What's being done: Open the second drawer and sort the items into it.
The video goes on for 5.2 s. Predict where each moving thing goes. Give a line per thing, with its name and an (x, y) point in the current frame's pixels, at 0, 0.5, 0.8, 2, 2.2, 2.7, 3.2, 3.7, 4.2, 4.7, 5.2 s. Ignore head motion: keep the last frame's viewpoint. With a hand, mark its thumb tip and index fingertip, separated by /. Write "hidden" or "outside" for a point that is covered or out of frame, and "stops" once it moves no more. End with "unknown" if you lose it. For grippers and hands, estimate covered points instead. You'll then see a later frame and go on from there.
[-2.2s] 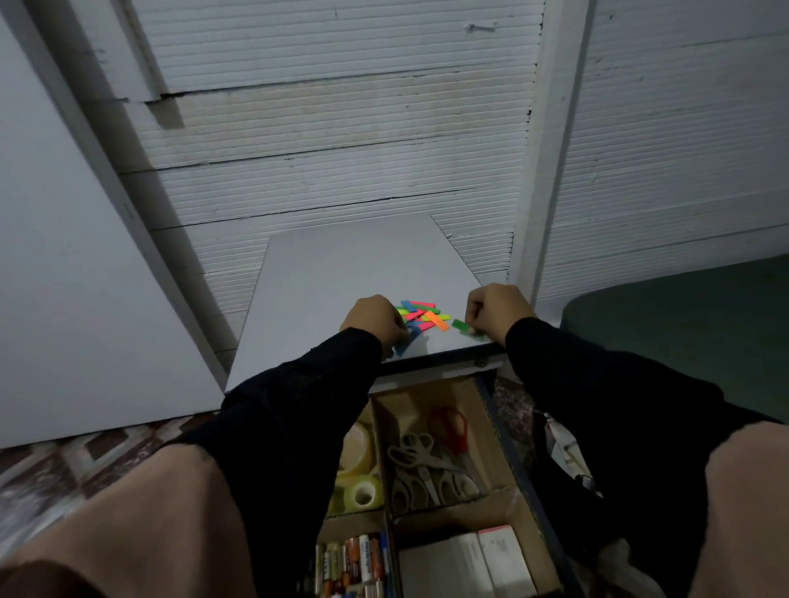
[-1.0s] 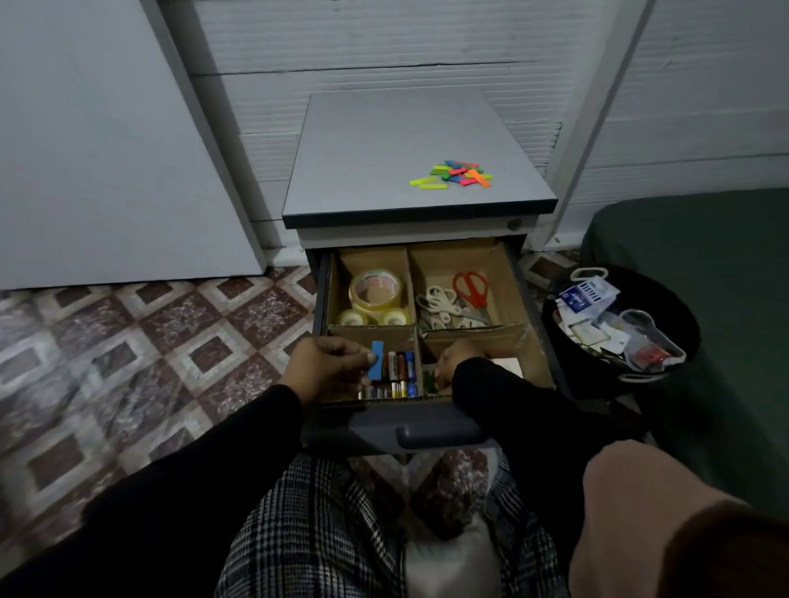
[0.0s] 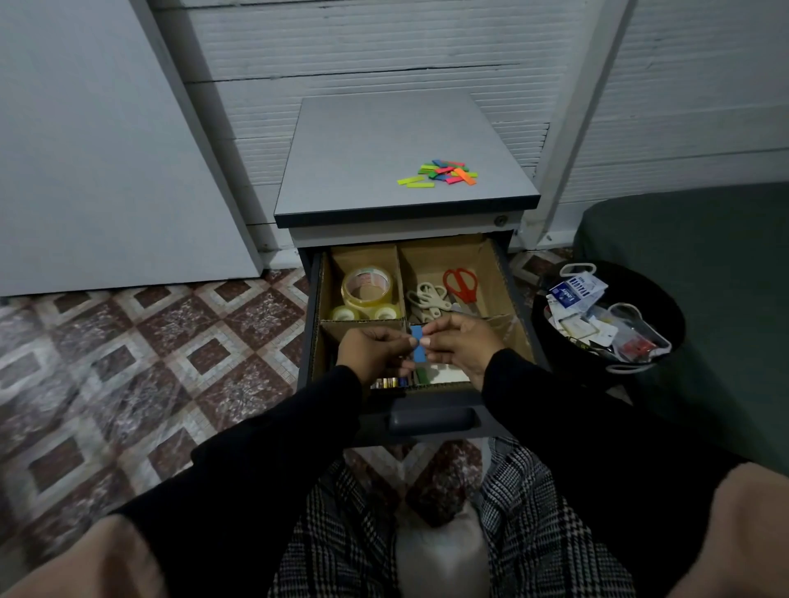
blue sticky tab: (418, 344) (437, 369) (435, 374) (430, 380) stops
lime-yellow sticky tabs: (415, 181) (415, 181) (415, 181) (415, 181) (415, 181) (417, 182) (410, 164) (424, 187) (416, 187) (405, 215) (397, 303)
orange sticky tab: (464, 176) (464, 176) (464, 176) (464, 176) (464, 176) (459, 174) (464, 162) (459, 187) (459, 188) (459, 217) (454, 329)
left hand: (414, 342)/(416, 345) (365, 343)/(357, 318) (370, 346)/(360, 320) (403, 251)/(398, 242) (408, 207)/(406, 204) (396, 170)/(402, 169) (404, 171)/(400, 170) (417, 187)/(413, 181) (400, 185)/(403, 185) (393, 221)/(395, 218) (389, 310)/(385, 305)
right hand: (422, 342)/(427, 336) (447, 356)/(443, 355) (441, 354)/(443, 354) (485, 248)/(483, 244) (487, 199)/(482, 196) (463, 179)/(469, 175) (470, 169)/(469, 163) (465, 184)/(459, 179) (468, 187)/(461, 183) (464, 222)/(462, 214) (469, 325)/(463, 321)

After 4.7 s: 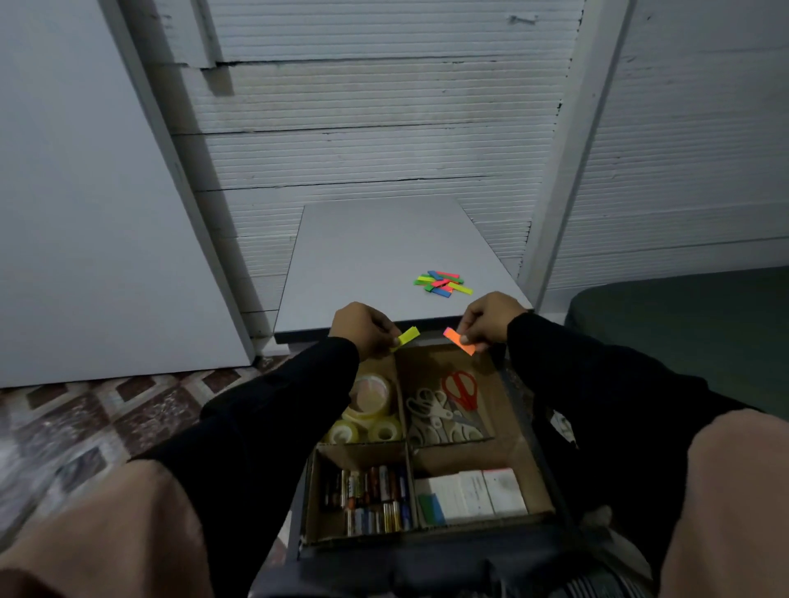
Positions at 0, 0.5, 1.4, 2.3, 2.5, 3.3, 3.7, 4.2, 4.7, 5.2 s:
lime-yellow sticky tabs: (406, 338) (399, 436) (402, 478) (422, 450) (437, 448) (455, 502) (450, 508) stops
orange sticky tab: (459, 340) (460, 461) (444, 504) (443, 511) stops
left hand: (393, 343)/(395, 340) (390, 442)/(387, 438) (392, 483)/(393, 482) (419, 458)/(419, 455) (432, 455)/(435, 452) (389, 446)/(391, 446) (392, 454)/(394, 450) (407, 420)/(410, 421) (421, 314)/(419, 318) (435, 274)/(435, 273)
right hand: (464, 342)/(462, 337) (475, 453)/(469, 452) (443, 495)/(456, 487) (438, 453)/(447, 446) (442, 445)/(451, 441) (459, 479)/(460, 476) (454, 486)/(455, 484) (483, 443)/(481, 441) (480, 316)/(480, 315) (462, 291)/(468, 286)

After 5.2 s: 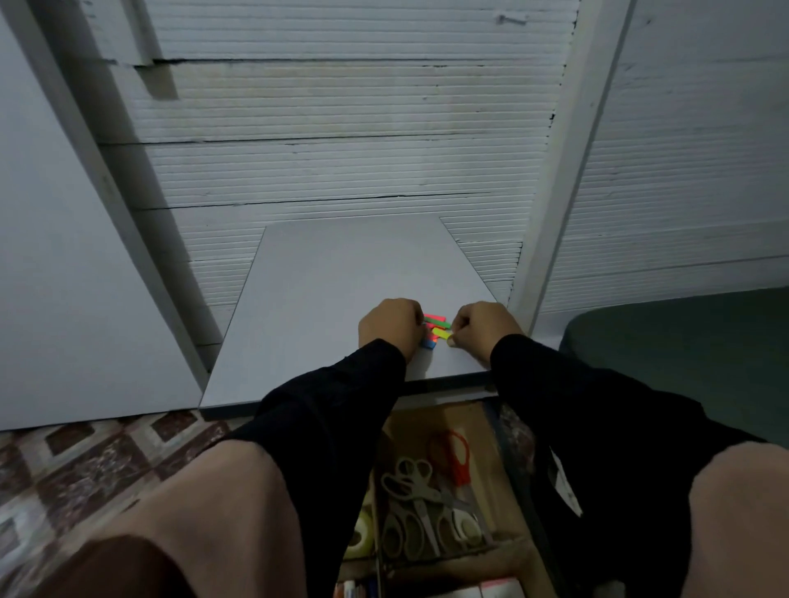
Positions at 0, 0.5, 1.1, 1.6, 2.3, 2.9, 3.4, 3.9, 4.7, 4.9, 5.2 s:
yellow sticky tab: (443, 333) (451, 342) (428, 327) (436, 319) (458, 327) (460, 385) (464, 582) outside stops
pink sticky tab: (414, 334) (406, 333) (381, 336) (394, 337) (409, 344) (410, 394) (397, 575) outside outside (407, 596) (424, 585)
left hand: (416, 317)/(416, 314) (397, 328)/(394, 329) (374, 346)/(377, 338) (383, 338)/(385, 331) (395, 330)/(394, 329) (392, 406)/(392, 401) outside outside outside outside outside
right hand: (449, 337)/(456, 329) (463, 345)/(462, 333) (437, 330)/(432, 319) (451, 316)/(446, 315) (457, 330)/(464, 324) (469, 392)/(469, 388) (486, 585)/(482, 596) outside outside outside outside

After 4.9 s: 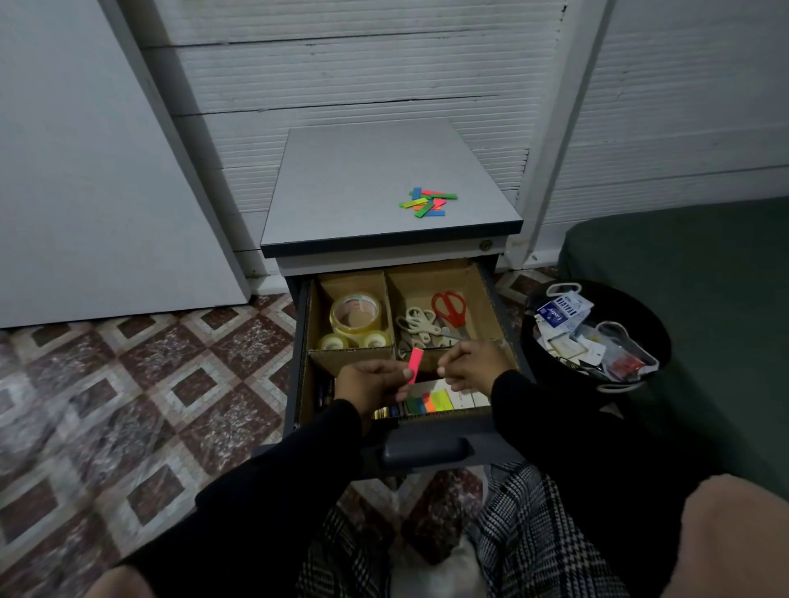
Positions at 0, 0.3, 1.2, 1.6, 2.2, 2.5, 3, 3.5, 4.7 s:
pink sticky tab: (414, 364) (426, 355) (456, 398) stops
left hand: (410, 376)/(412, 373) (422, 365)/(424, 362) (389, 356)/(391, 365) (390, 363)/(392, 371) (401, 324)/(402, 327) (409, 265)/(408, 267) (427, 199)/(418, 204) (417, 215)/(413, 212) (407, 198)/(414, 198)
right hand: (442, 369)/(446, 365) (432, 358)/(437, 353) (460, 385)/(461, 377) (459, 386)/(465, 377) (475, 341)/(473, 338) (478, 262)/(476, 259) (457, 199)/(454, 199) (455, 192)/(454, 196) (433, 210)/(427, 208)

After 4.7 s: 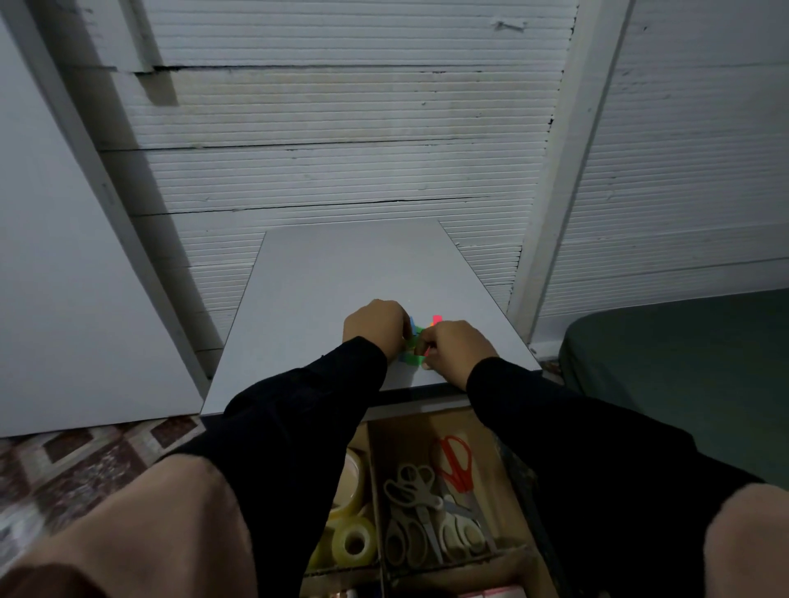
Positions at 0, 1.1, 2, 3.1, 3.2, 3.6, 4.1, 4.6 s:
green and yellow sticky tabs: (413, 344) (378, 324) (375, 328) (366, 468) (371, 513) outside outside outside
green, pink and blue sticky tabs: hidden (437, 351) (410, 365) (444, 441) (458, 484) outside outside outside
left hand: (396, 333)/(404, 330) (373, 339)/(372, 334) (367, 338)/(368, 336) (354, 491)/(356, 487) (361, 532)/(363, 530) outside outside outside
right hand: (429, 353)/(420, 345) (449, 338)/(433, 332) (423, 362)/(411, 351) (449, 441)/(450, 432) (458, 476)/(462, 470) outside outside/(495, 580) outside

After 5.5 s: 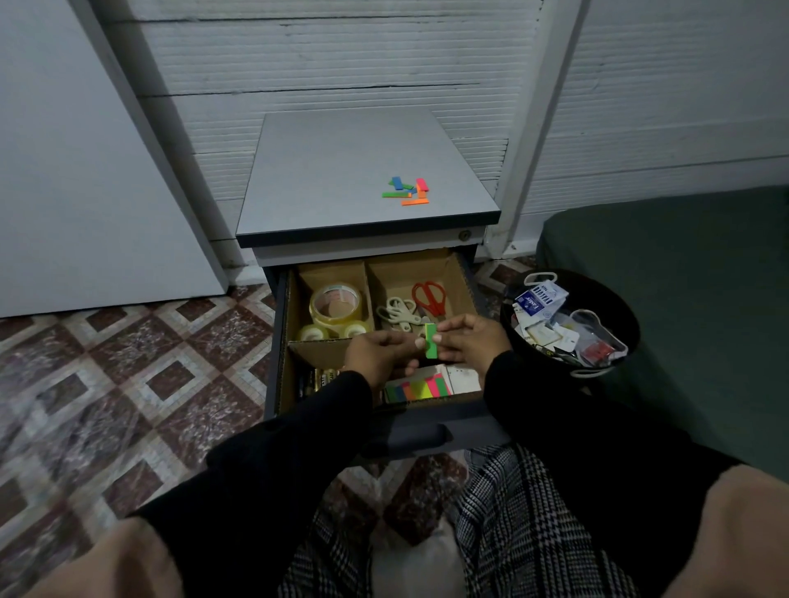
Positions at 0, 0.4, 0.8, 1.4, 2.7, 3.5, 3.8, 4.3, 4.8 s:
green and yellow sticky tabs: (430, 340) (451, 381) (451, 384) (449, 386) hidden hidden hidden hidden hidden
green and orange sticky tabs: (396, 195) (396, 195) (396, 195) (396, 195) (396, 195) (397, 198) (383, 180) (382, 175) (380, 173)
left hand: (418, 343)/(417, 343) (382, 346)/(384, 350) (385, 349)/(386, 352) (385, 348)/(386, 352) (384, 185)/(387, 181) (389, 198)/(382, 197) (375, 188)/(378, 189) (375, 185)/(377, 182) (371, 182)/(375, 181)
right hand: (436, 341)/(443, 335) (463, 368)/(458, 369) (455, 370)/(456, 363) (457, 370)/(457, 361) (430, 194)/(423, 193) (425, 205)/(418, 200) (427, 206)/(423, 203) (418, 190)/(426, 190) (416, 186)/(427, 187)

